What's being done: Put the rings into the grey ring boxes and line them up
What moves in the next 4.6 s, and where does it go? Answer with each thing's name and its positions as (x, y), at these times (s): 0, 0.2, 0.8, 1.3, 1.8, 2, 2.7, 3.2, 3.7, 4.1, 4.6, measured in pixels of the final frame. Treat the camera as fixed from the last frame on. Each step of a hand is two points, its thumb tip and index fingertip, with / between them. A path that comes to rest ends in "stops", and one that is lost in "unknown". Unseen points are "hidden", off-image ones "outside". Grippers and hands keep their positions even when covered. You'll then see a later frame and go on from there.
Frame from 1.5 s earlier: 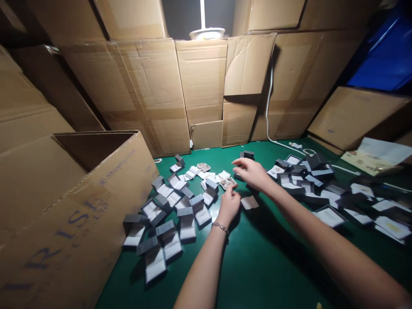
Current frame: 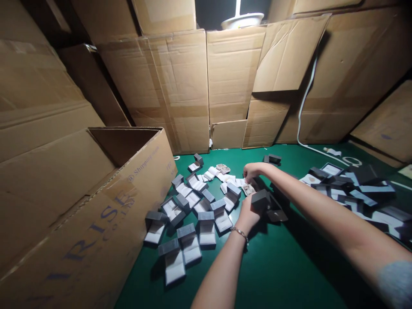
grey ring box: (260, 203) (259, 203) (257, 195) (269, 200) (268, 201) (268, 202) (265, 203) (271, 205) (267, 207) (261, 204) (261, 201)
white box lining piece: (241, 182) (242, 182) (286, 191) (271, 200) (273, 202) (270, 204) hidden hidden hidden hidden hidden
left hand: (266, 203)/(266, 201) (266, 203)/(266, 201) (263, 206)/(260, 196) (265, 192)/(272, 196) (271, 202)/(266, 191) (270, 212)/(265, 193) (267, 211)/(267, 196) (272, 213)/(273, 202) unknown
right hand: (247, 183)/(246, 180) (247, 181)/(250, 179) (278, 193)/(275, 187) (273, 202)/(270, 203) (267, 206)/(268, 208) (269, 208)/(266, 207) (272, 206)/(268, 196) (274, 210)/(266, 200) (274, 206)/(265, 193) (263, 172)/(257, 171) (243, 180)/(244, 177)

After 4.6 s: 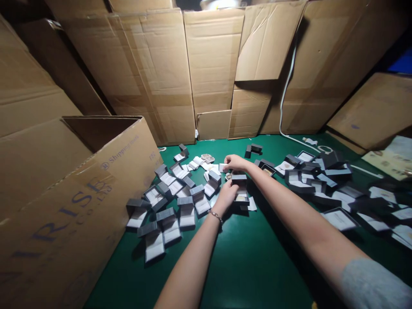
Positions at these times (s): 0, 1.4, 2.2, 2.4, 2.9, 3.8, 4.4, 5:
grey ring box: (239, 187) (246, 192) (245, 192) (246, 192) (245, 192) (246, 191) (244, 191) (242, 188)
white lid lining pad: (224, 167) (247, 186) (245, 185) (245, 184) (244, 184) (243, 182) (242, 180) hidden
left hand: (238, 187)/(242, 184) (239, 178)/(243, 183) (243, 189)/(244, 182) (244, 189)/(243, 182) (245, 193)/(244, 182) (246, 193)/(249, 186) (242, 187)/(243, 183) (242, 184)/(242, 180)
right hand: (225, 169)/(226, 166) (253, 183)/(247, 179) (248, 185)/(249, 188) (248, 184)/(249, 188) (248, 184)/(248, 187) (249, 187)/(244, 183) (251, 179)/(251, 167) (203, 162)/(205, 153)

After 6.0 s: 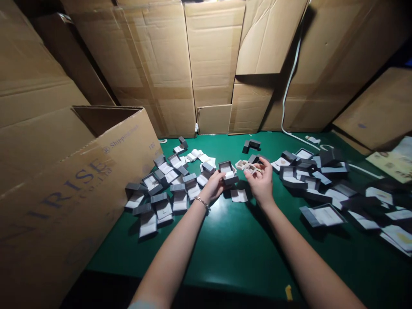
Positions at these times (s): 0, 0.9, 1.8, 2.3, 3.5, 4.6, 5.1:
grey ring box: (228, 174) (229, 175) (232, 178) hidden (236, 178) (234, 176) (232, 175)
white ring holder insert: (248, 167) (235, 177) (232, 176) (237, 176) (241, 182) stops
left hand: (227, 174)/(227, 171) (233, 175)/(230, 171) (234, 182)/(234, 171) unknown
right hand: (245, 171)/(257, 158) (236, 182)/(241, 164) (229, 183)/(228, 170) (234, 178)/(235, 164) (238, 183)/(235, 176) (234, 183)/(242, 162) (238, 183)/(243, 165)

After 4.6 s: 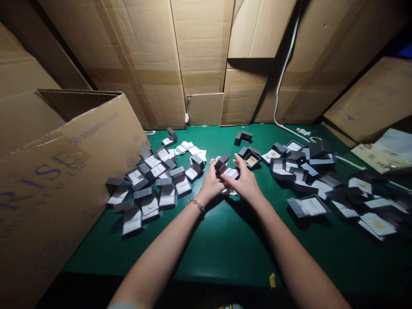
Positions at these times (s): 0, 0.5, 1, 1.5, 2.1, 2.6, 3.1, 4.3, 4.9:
left hand: (230, 183)/(220, 160) (229, 181)/(217, 160) (229, 181)/(218, 160) (229, 181)/(216, 160) (227, 174)/(214, 156) (226, 171)/(217, 175) (229, 174)/(219, 175) stops
right hand: (223, 176)/(233, 154) (228, 175)/(234, 157) (228, 174)/(232, 157) (227, 175)/(227, 167) (230, 167)/(229, 166) (230, 165)/(232, 171) (230, 166)/(229, 167) (227, 170)/(230, 173) (229, 171)/(228, 169)

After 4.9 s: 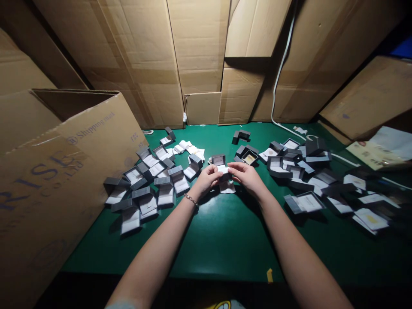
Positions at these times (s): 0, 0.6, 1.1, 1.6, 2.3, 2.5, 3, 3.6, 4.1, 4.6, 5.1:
left hand: (225, 173)/(215, 173) (227, 176)/(224, 175) (224, 180)/(223, 176) (223, 177)/(221, 173) (221, 173)/(222, 166) (223, 174)/(222, 162) (226, 174)/(224, 161) (226, 174)/(225, 165) stops
right hand: (226, 169)/(226, 167) (224, 175)/(224, 173) (227, 177)/(223, 174) (228, 175)/(222, 173) (227, 179)/(220, 173) (228, 177)/(222, 171) (227, 170)/(226, 168) (227, 168)/(226, 168) (227, 166)/(225, 167) (225, 166)/(225, 165) (224, 168)/(221, 172)

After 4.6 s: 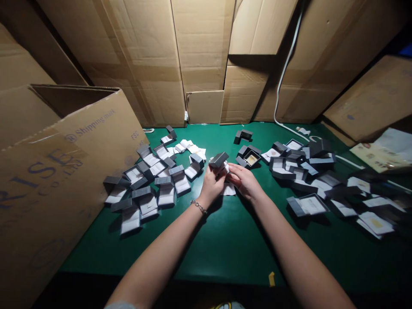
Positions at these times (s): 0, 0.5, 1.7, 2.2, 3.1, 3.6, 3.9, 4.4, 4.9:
grey ring box: (220, 165) (219, 166) (227, 166) (225, 168) (228, 162) (209, 135) (191, 133) (184, 132) (184, 132)
grey ring box with yellowish interior: (251, 158) (251, 158) (251, 158) (251, 158) (251, 158) (251, 158) (251, 158) (251, 158) (237, 158)
dark grey ring box: (243, 151) (243, 151) (243, 151) (243, 151) (243, 151) (243, 151) (243, 151) (240, 137) (234, 145)
white ring holder insert: hidden hidden (224, 175) (225, 179) (224, 170) (208, 137) (191, 135) (185, 135) (185, 135)
left hand: (225, 173)/(226, 165) (224, 173)/(225, 165) (225, 167)/(220, 181) (224, 177)/(218, 184) (216, 165)/(217, 179) (222, 174)/(224, 183) (223, 182)/(224, 184) (221, 170)/(221, 181) (221, 171)/(222, 181)
right hand: (227, 166)/(227, 165) (226, 169)/(223, 172) (225, 167)/(221, 165) (225, 172)/(220, 166) (225, 170)/(227, 162) (210, 138)/(208, 140) (191, 135)/(193, 136) (236, 137)/(238, 132) (236, 154)/(239, 148)

